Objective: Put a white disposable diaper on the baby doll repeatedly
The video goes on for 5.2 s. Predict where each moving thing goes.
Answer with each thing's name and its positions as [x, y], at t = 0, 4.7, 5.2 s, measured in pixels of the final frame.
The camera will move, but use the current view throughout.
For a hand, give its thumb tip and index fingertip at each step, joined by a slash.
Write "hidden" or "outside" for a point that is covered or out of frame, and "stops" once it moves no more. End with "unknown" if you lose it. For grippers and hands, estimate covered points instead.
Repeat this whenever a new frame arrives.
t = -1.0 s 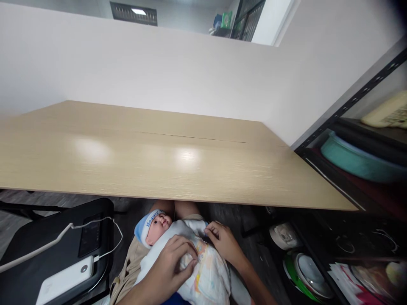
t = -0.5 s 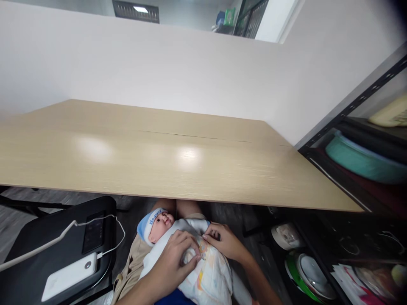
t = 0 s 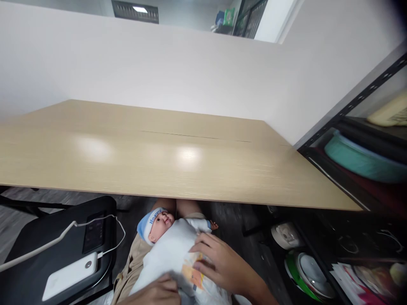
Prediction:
baby doll in white outfit: [173, 256] [167, 258] [188, 194]
right hand: [198, 261]/[194, 256] [202, 230]/[187, 213] [215, 176]/[216, 178]

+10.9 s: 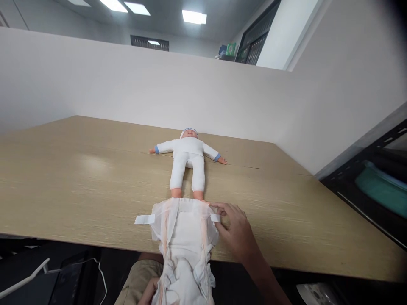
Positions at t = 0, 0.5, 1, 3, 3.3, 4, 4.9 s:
baby doll in white outfit: [188, 152] [188, 152] [188, 152] [188, 144] [186, 146] [188, 150] [187, 150]
white disposable diaper: [186, 252] [184, 252] [182, 251] hidden [184, 181] stops
right hand: [217, 216]/[212, 207] [206, 231]/[202, 219] [170, 242]/[172, 212] unknown

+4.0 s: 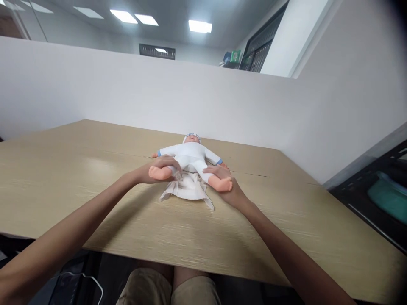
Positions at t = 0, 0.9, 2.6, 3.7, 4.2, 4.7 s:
white disposable diaper: [188, 186] [188, 186] [189, 177] [187, 186] stops
left hand: [176, 180]/[181, 173] [168, 189]/[180, 184] [184, 154]/[179, 165] [210, 176]/[204, 170] stops
right hand: [210, 181]/[203, 173] [211, 192]/[202, 187] [201, 158]/[201, 168] [214, 183]/[215, 185] [210, 188]/[215, 190] [209, 189]/[215, 188]

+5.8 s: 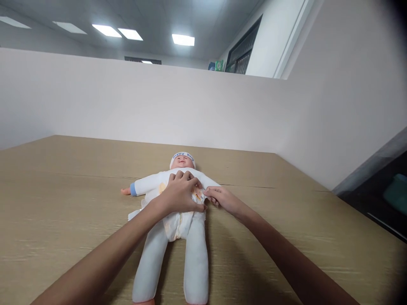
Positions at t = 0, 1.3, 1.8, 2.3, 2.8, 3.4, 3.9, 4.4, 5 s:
white disposable diaper: [178, 217] [181, 210] [182, 209] [179, 212] [178, 214] [181, 212] stops
left hand: [205, 208]/[201, 189] [177, 191]/[180, 182] [151, 198]/[143, 200] [150, 200]/[137, 209] [148, 180]/[142, 197] [165, 177]/[166, 192] [168, 182]/[164, 190] [167, 253]/[167, 258] [177, 230]/[163, 236]
right hand: [203, 191]/[212, 199] [214, 207]/[203, 190] [163, 189]/[164, 174] [152, 199]/[152, 207] [151, 192]/[156, 205] [168, 183]/[179, 190] [175, 183]/[180, 182] [174, 278]/[171, 275] [185, 236]/[191, 243]

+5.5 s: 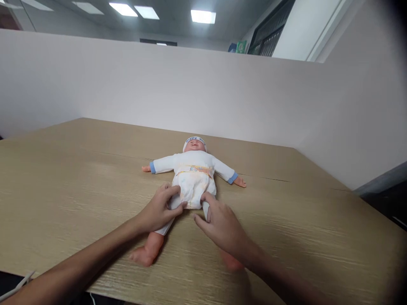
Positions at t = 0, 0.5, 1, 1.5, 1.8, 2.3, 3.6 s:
left hand: [186, 203]/[177, 205] [182, 203]/[174, 192] [182, 199]/[183, 195] [182, 197]/[180, 196] [178, 194]/[179, 195] [177, 192]/[174, 195] [174, 165]/[168, 164]
right hand: [197, 213]/[200, 208] [202, 205]/[208, 202] [199, 204]/[202, 204] [200, 205]/[200, 210] [197, 201]/[198, 205] [200, 203]/[206, 206] [218, 172]/[219, 172]

